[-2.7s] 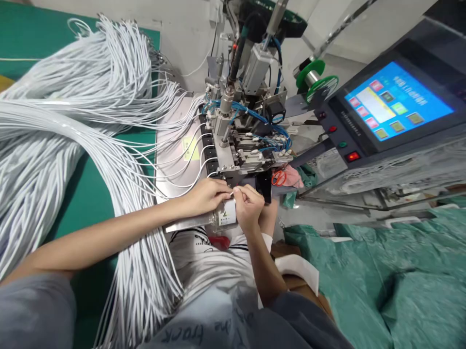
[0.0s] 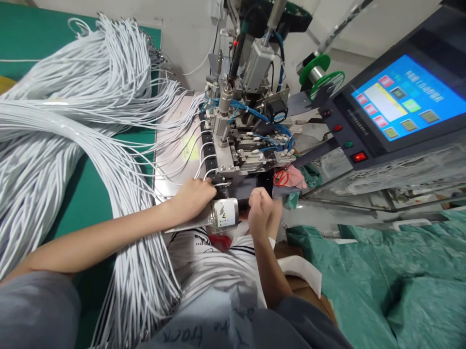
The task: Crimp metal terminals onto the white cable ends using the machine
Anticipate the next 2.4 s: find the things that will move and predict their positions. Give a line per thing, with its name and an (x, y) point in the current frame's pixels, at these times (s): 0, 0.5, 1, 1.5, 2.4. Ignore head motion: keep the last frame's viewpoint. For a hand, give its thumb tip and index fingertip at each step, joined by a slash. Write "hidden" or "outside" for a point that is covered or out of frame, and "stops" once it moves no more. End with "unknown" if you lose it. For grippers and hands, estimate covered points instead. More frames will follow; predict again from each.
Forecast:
white cable: (209, 174) (208, 176) (202, 182) (196, 187) (196, 187)
white cable: hidden (174, 234) (223, 204) (203, 209) (199, 212)
left hand: (204, 190)/(205, 193) (217, 194)/(213, 197) (210, 180)/(229, 173) (81, 137)/(105, 132) (122, 117)/(137, 86)
right hand: (255, 190)/(247, 199) (176, 241)/(172, 244) (236, 206)/(239, 205) (230, 209)/(230, 208) (226, 207)/(226, 207)

